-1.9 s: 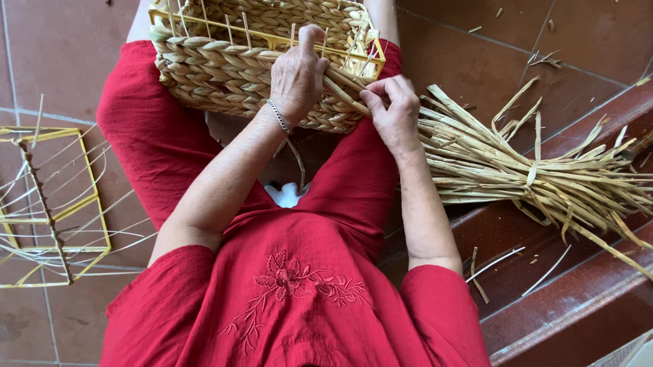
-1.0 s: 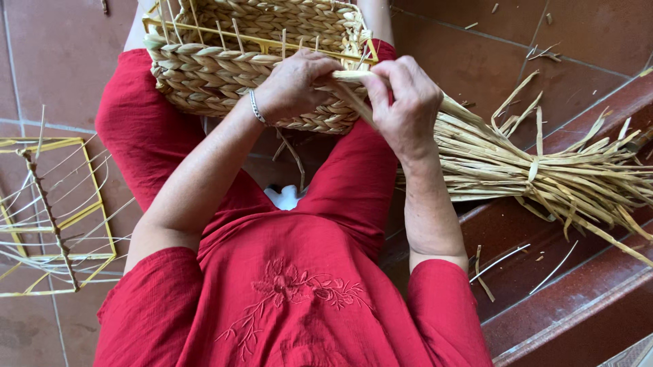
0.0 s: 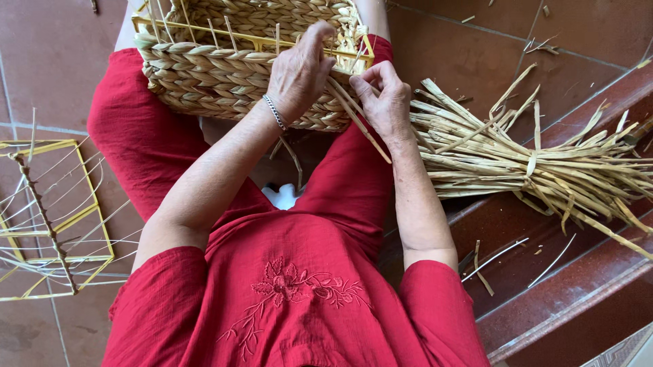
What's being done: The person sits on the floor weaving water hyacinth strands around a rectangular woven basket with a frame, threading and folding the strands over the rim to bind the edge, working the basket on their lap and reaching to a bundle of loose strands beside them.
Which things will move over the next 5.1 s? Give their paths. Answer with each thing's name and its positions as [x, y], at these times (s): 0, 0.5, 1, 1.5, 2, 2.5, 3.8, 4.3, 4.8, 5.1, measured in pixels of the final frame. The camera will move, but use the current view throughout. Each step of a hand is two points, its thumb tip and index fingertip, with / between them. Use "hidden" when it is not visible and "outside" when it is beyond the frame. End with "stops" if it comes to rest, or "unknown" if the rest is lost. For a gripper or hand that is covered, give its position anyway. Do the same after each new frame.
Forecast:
rectangular woven basket: [253, 61] [247, 59] [248, 59] [244, 58] [247, 60] [232, 64] [236, 61] [243, 57] stops
tied bundle of water hyacinth strands: [529, 165] [529, 165] [529, 165] [529, 165] [529, 165] [529, 165] [529, 165] [495, 134] [525, 149] [599, 194]
single water hyacinth strand: hidden hidden hidden hidden hidden hidden [402, 93] [405, 173] [345, 76] [313, 24]
left hand: [329, 61]/[325, 40] [345, 75]/[357, 52] [345, 95]/[354, 69] [342, 88]/[345, 76] [344, 65]/[337, 62] [331, 81]/[331, 77] [345, 112]/[367, 87] [311, 188]/[311, 183] [110, 163]/[109, 153] [114, 160]/[114, 148]
right hand: [353, 75]/[365, 79] [352, 114]/[359, 100] [365, 72]/[369, 69] [360, 69]/[375, 71] [368, 81]/[379, 91] [441, 203]/[445, 208] [408, 104]/[412, 99] [505, 122]/[515, 134] [543, 143]/[571, 155] [637, 202]/[630, 196]

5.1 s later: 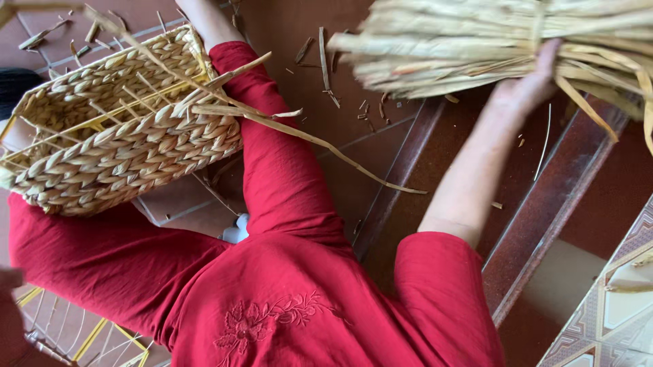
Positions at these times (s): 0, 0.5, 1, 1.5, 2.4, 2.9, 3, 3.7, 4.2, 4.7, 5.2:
rectangular woven basket: [122, 122] [122, 122] [125, 120] [127, 121] [127, 123] [131, 125] [130, 124] [133, 121] [139, 112] stops
tied bundle of water hyacinth strands: [531, 41] [479, 55] stops
single water hyacinth strand: [153, 57] [181, 101] [227, 69] [259, 46] [238, 94] [270, 77] [267, 74] hidden hidden hidden hidden
left hand: [43, 277]/[37, 267] [219, 259]/[237, 231] [185, 136]/[173, 115] [201, 109]/[198, 100] [203, 82]/[195, 73] [219, 93]/[214, 80] [221, 100]/[213, 80] [221, 83]/[206, 65] [223, 72]/[218, 67] [213, 147]/[212, 120] [113, 176]/[107, 163]
right hand: [562, 27]/[561, 25] [277, 242]/[259, 209] unknown

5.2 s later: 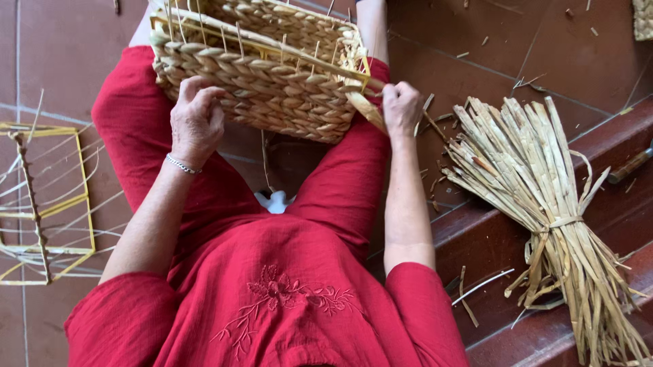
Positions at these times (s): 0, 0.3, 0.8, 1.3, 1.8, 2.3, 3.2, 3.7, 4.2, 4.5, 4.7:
rectangular woven basket: [260, 69] [257, 70] [256, 68] [258, 69] [256, 68] [255, 65] [311, 100] [284, 105] [272, 107] [267, 107] [266, 107]
left hand: [215, 106]/[221, 94] [216, 107]/[220, 97] [218, 105]/[219, 95] [310, 117]/[319, 108] [345, 102]/[344, 95] [364, 92]/[349, 98] [244, 55]/[245, 72] [220, 73]/[194, 52] [219, 99]/[226, 67] [245, 106]/[242, 78] [252, 103]/[246, 69]
right hand: [391, 81]/[391, 87] [371, 91]/[374, 81] [383, 91]/[379, 74] [452, 114]/[438, 114] [365, 121]/[371, 106] [367, 89]/[368, 83] [309, 109]/[308, 91] [266, 110]/[265, 97] [264, 99]/[259, 86] [246, 99]/[229, 84] [239, 93]/[233, 79]

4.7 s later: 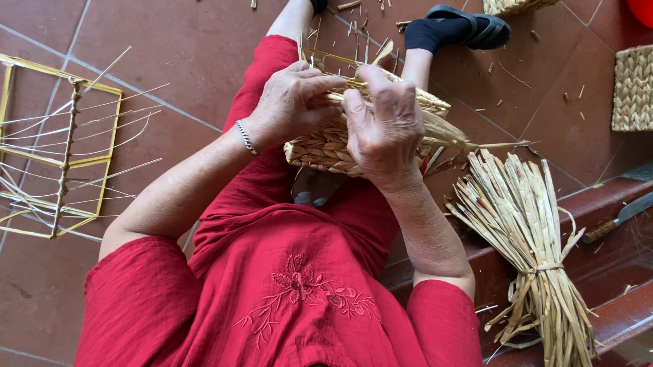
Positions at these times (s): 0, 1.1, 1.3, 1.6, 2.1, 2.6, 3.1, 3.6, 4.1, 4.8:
rectangular woven basket: [357, 117] [362, 117] [364, 120] [364, 122] [367, 118] [368, 119] [368, 117] [368, 109] [373, 114] [369, 106]
left hand: [333, 111]/[341, 83] [332, 84]/[328, 72] [327, 86]/[326, 60] [331, 90]/[333, 84] [333, 90]/[338, 76] [339, 93]/[349, 80] [340, 97]/[347, 89] [324, 76]/[353, 64] [325, 99]/[343, 101] unknown
right hand: [349, 101]/[354, 89] [353, 111]/[369, 122] [392, 132]/[408, 143] [417, 148]/[434, 148] [348, 174]/[354, 157] [341, 258]/[342, 237] [365, 156]/[374, 152] [342, 113]/[349, 104] [337, 116]/[344, 98] [333, 125]/[336, 105]

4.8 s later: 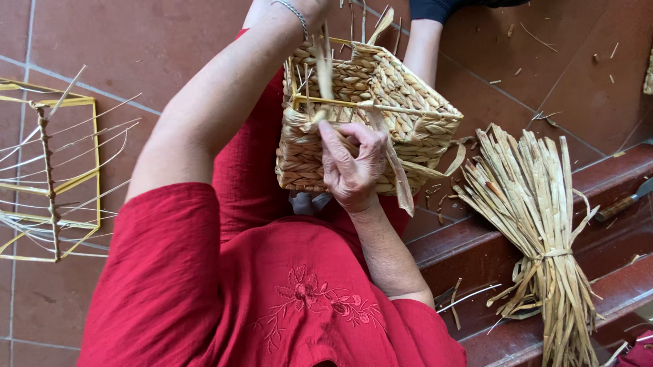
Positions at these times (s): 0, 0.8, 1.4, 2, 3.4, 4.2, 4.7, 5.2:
rectangular woven basket: [362, 120] [366, 124] [364, 129] [361, 124] [339, 117] [359, 128] stops
right hand: [323, 141]/[324, 124] [344, 138]/[350, 126] [378, 134]/[383, 113] [376, 125]/[387, 125] [346, 271]/[342, 202] [365, 124]/[378, 118] [367, 113]/[381, 110] [363, 131]/[368, 131]

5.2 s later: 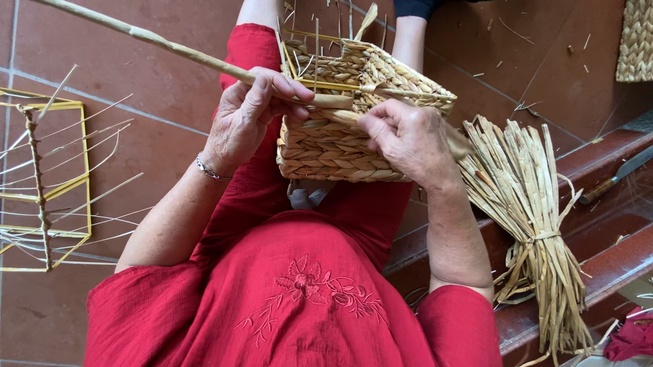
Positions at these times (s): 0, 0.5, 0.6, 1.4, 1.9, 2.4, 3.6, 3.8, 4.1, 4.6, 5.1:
left hand: [259, 75]/[287, 90] [266, 87]/[292, 102] [279, 114]/[299, 119] [348, 91]/[347, 99] [354, 96]/[377, 97] [355, 90]/[368, 92] unknown
right hand: [362, 120]/[366, 120] [360, 98]/[372, 99] [361, 100]/[378, 94] [364, 101]/[389, 86] [361, 101]/[385, 77] [369, 137]/[380, 129] [330, 140]/[351, 105] [330, 138]/[349, 104] [328, 136]/[348, 101] stops

